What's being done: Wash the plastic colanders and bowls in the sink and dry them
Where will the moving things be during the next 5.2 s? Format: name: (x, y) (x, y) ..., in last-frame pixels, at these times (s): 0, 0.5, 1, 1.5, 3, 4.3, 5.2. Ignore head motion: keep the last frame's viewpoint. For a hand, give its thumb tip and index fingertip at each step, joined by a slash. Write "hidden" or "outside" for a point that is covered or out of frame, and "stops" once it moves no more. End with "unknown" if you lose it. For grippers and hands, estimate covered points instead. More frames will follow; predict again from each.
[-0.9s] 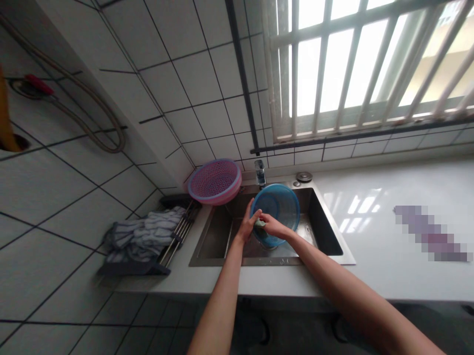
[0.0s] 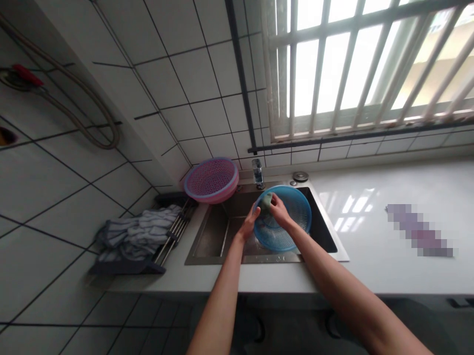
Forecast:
green dishcloth: (267, 203) (269, 204) (270, 204) (259, 223) (257, 222) (273, 202) (253, 225)
left hand: (260, 208)/(264, 201) (259, 210)/(264, 202) (262, 211)/(263, 202) (255, 207)/(261, 207) (254, 208)/(264, 208) (269, 219)/(261, 201) (255, 206)/(266, 214)
right hand: (266, 201)/(267, 200) (270, 197)/(269, 198) (272, 196)/(273, 197) (255, 219)/(253, 215) (254, 225)/(254, 222) (275, 193)/(276, 194) (251, 228)/(254, 228)

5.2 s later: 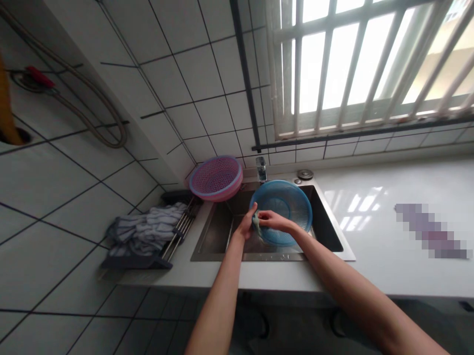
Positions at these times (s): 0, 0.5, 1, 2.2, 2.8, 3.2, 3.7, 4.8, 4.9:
blue plastic colander: (281, 213) (287, 217) (285, 215) (284, 216) (288, 220) (279, 216) (283, 214) (285, 219) (284, 219)
green dishcloth: (256, 223) (264, 209) (274, 198) (259, 215) (271, 203) (260, 210) (262, 213) (263, 216) (263, 218)
left hand: (258, 204)/(269, 212) (262, 206)/(270, 204) (265, 209)/(266, 198) (259, 205)/(267, 203) (264, 210)/(268, 203) (270, 216)/(261, 199) (267, 215)/(263, 200) (261, 207)/(269, 206) (261, 207)/(269, 206)
right hand: (255, 225)/(258, 226) (266, 204)/(265, 205) (273, 195)/(273, 194) (255, 216)/(256, 214) (269, 199)/(270, 200) (261, 209)/(264, 213) (260, 217)/(259, 215) (259, 211)/(261, 216) (258, 214)/(260, 220)

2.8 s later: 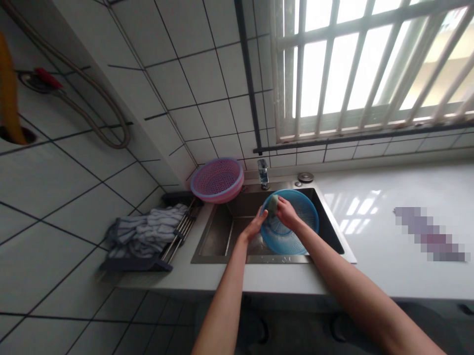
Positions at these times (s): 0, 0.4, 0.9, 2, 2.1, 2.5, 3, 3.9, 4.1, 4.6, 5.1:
blue plastic colander: (290, 222) (281, 218) (285, 216) (287, 221) (286, 221) (285, 223) (286, 218) (287, 219) (283, 217) (288, 212) (289, 216)
green dishcloth: (273, 205) (262, 212) (264, 215) (265, 218) (265, 219) (272, 207) (267, 210) (272, 205) (263, 220) (267, 207) (268, 207)
left hand: (266, 211)/(270, 204) (272, 218)/(263, 201) (269, 216)/(264, 202) (263, 209)/(271, 208) (263, 209)/(271, 208) (275, 221)/(269, 202) (271, 216)/(265, 200) (271, 216)/(268, 200) (266, 212)/(263, 200) (264, 210)/(264, 205) unknown
right hand: (271, 200)/(272, 202) (263, 211)/(266, 214) (262, 219)/(260, 217) (262, 213)/(263, 218) (260, 215)/(262, 222) (271, 200)/(271, 206) (267, 209)/(268, 209) (273, 200)/(273, 200) (261, 219)/(261, 217) (265, 209)/(266, 210) (266, 206)/(267, 207)

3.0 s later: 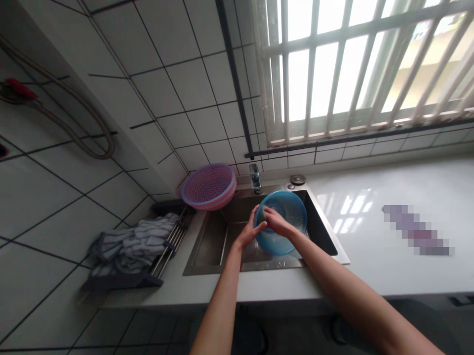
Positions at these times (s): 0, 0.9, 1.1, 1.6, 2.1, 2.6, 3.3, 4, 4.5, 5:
green dishcloth: (261, 215) (266, 210) (257, 226) (260, 213) (262, 212) (266, 210) (257, 217) (262, 213) (259, 215) (255, 217)
left hand: (265, 222)/(259, 205) (265, 221)/(262, 205) (259, 218)/(257, 205) (257, 216)/(258, 210) unknown
right hand: (261, 214)/(262, 214) (267, 205)/(267, 205) (255, 225)/(255, 222) (258, 214)/(260, 216) (260, 211)/(261, 212) (269, 200)/(270, 203) (258, 211)/(256, 213) (262, 204)/(262, 208) (259, 209)/(258, 211) (255, 219)/(255, 217)

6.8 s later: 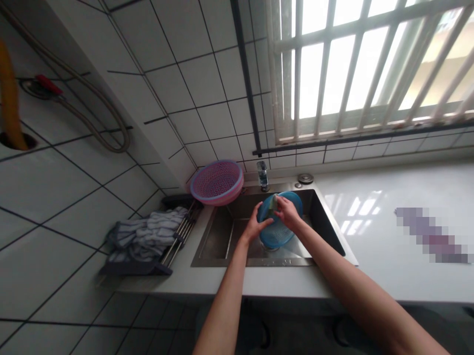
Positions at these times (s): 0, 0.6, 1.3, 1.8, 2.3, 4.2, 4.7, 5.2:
blue plastic colander: (280, 221) (289, 220) (286, 220) (289, 217) (290, 219) hidden hidden (281, 220)
green dishcloth: (272, 205) (274, 205) (264, 220) (274, 208) (270, 206) (260, 223) (268, 213) (266, 211)
left hand: (273, 219)/(263, 202) (271, 217)/(268, 202) (263, 213)/(264, 202) (269, 216)/(265, 202) (263, 212)/(268, 204) unknown
right hand: (274, 198)/(276, 202) (276, 198)/(276, 201) (262, 216)/(262, 215) (273, 201)/(275, 203) (272, 201)/(272, 202) (266, 228)/(258, 226) (270, 222)/(264, 218) (269, 219)/(259, 216)

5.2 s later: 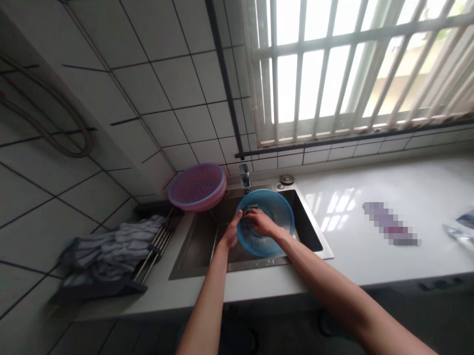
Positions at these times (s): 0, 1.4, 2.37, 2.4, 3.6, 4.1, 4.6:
blue plastic colander: (265, 223) (260, 222) (248, 233) (248, 234) (249, 230) (253, 228) (247, 231)
green dishcloth: (250, 215) (278, 208) (239, 214) (241, 213) (241, 207) (267, 201) (256, 208)
left hand: (242, 210)/(248, 208) (225, 208)/(227, 204) (232, 210)/(235, 221) (233, 210)/(235, 221) (222, 210)/(229, 224) (235, 211)/(238, 224) (231, 213)/(232, 214)
right hand: (253, 223)/(243, 221) (272, 219)/(267, 214) (240, 225)/(236, 224) (242, 223)/(238, 220) (236, 234)/(232, 220) (261, 205)/(259, 204) (250, 215)/(252, 214)

